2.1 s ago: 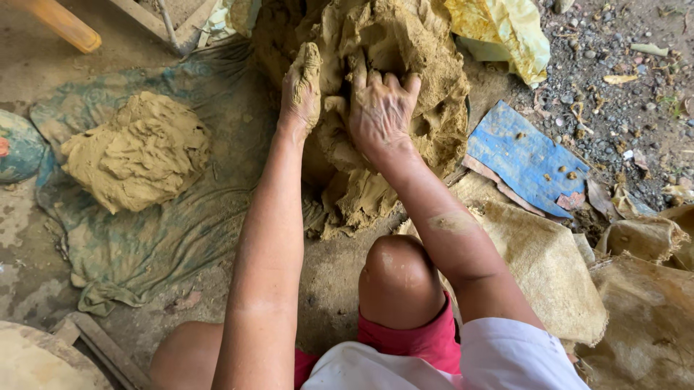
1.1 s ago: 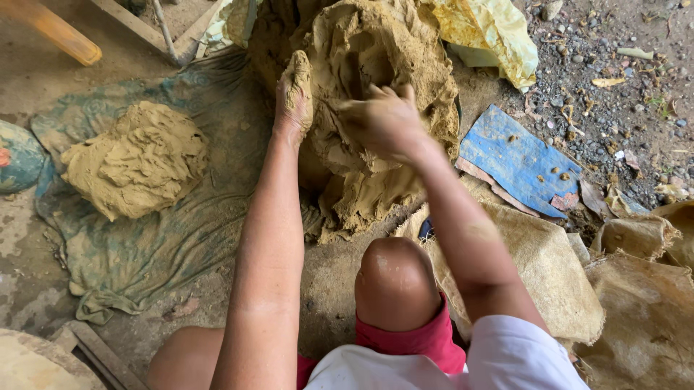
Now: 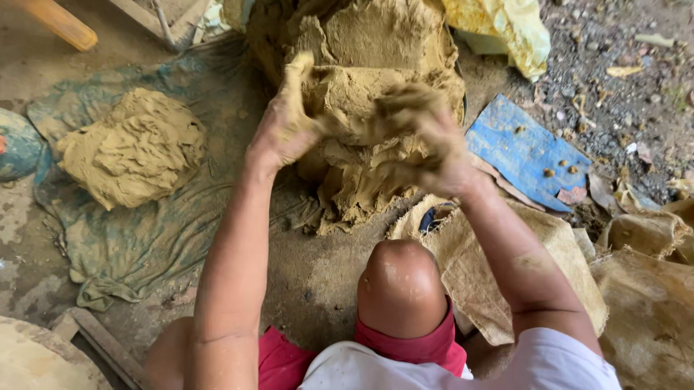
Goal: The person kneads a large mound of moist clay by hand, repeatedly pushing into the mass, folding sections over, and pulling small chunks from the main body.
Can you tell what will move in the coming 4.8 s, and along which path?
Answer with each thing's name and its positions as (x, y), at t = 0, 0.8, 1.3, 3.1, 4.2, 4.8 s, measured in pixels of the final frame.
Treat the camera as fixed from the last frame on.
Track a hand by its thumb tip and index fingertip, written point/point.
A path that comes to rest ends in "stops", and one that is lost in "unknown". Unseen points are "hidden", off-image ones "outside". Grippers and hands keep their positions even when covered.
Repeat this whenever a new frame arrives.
kneaded chunk of ochre clay: (363, 100) (358, 27) (363, 98) (355, 54) (392, 78) (391, 46)
left hand: (334, 125)/(304, 60) (321, 70)/(304, 23) (344, 124)/(322, 69) (337, 90)/(334, 27) (340, 95)/(339, 39) (337, 14)/(347, 20)
right hand: (371, 158)/(390, 116) (406, 47)/outside (386, 116)/(400, 64) unknown

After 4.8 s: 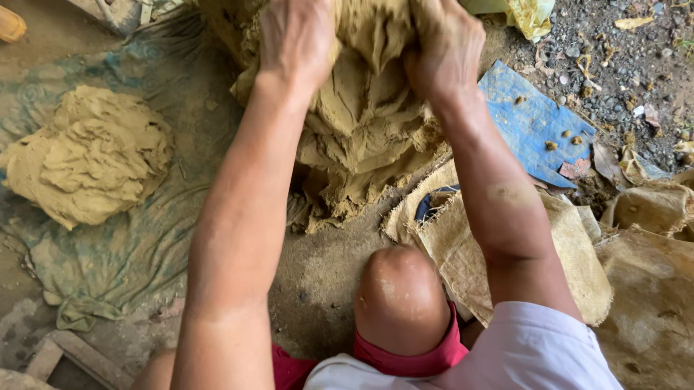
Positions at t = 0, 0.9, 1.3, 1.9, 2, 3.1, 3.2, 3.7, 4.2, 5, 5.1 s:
kneaded chunk of ochre clay: (371, 27) (337, 47) (371, 167) (331, 57) (345, 71) (349, 63) (343, 121) (348, 73) (347, 57) (352, 3) outside
left hand: outside (266, 67)/(257, 45) (285, 167)/(250, 153) (382, 149)/(405, 116) (323, 70)/outside (336, 133)/(256, 28) (323, 191)/(249, 61) (313, 88)/(298, 38) (345, 121)/(285, 9) unknown
right hand: (421, 37)/(417, 2) (416, 53)/(426, 3) (467, 185)/(478, 176) (460, 111)/(471, 109) (430, 92)/(458, 35) (391, 107)/(414, 26) (390, 182)/(420, 97) (368, 126)/(397, 39) (385, 110)/(405, 32) unknown

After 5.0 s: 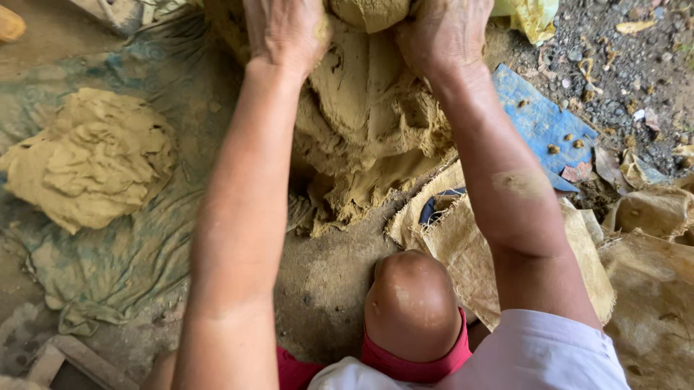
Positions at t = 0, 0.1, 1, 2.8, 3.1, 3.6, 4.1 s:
kneaded chunk of ochre clay: (369, 11) (369, 5) (376, 42) (362, 17) (330, 28) (327, 33) (326, 51)

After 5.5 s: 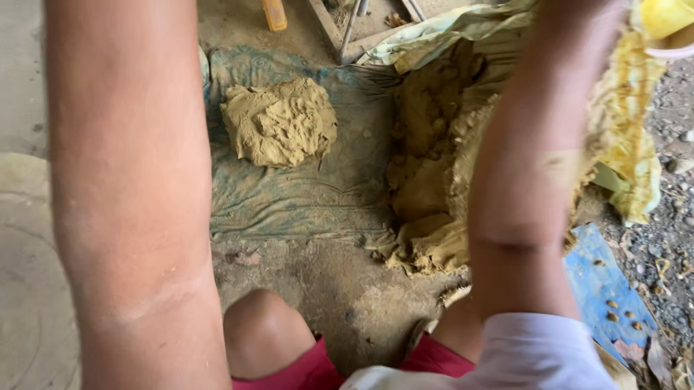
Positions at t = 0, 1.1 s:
left hand: (286, 72)/(249, 21) (284, 190)/(268, 170)
right hand: (421, 108)/(426, 83) (570, 190)/(578, 175)

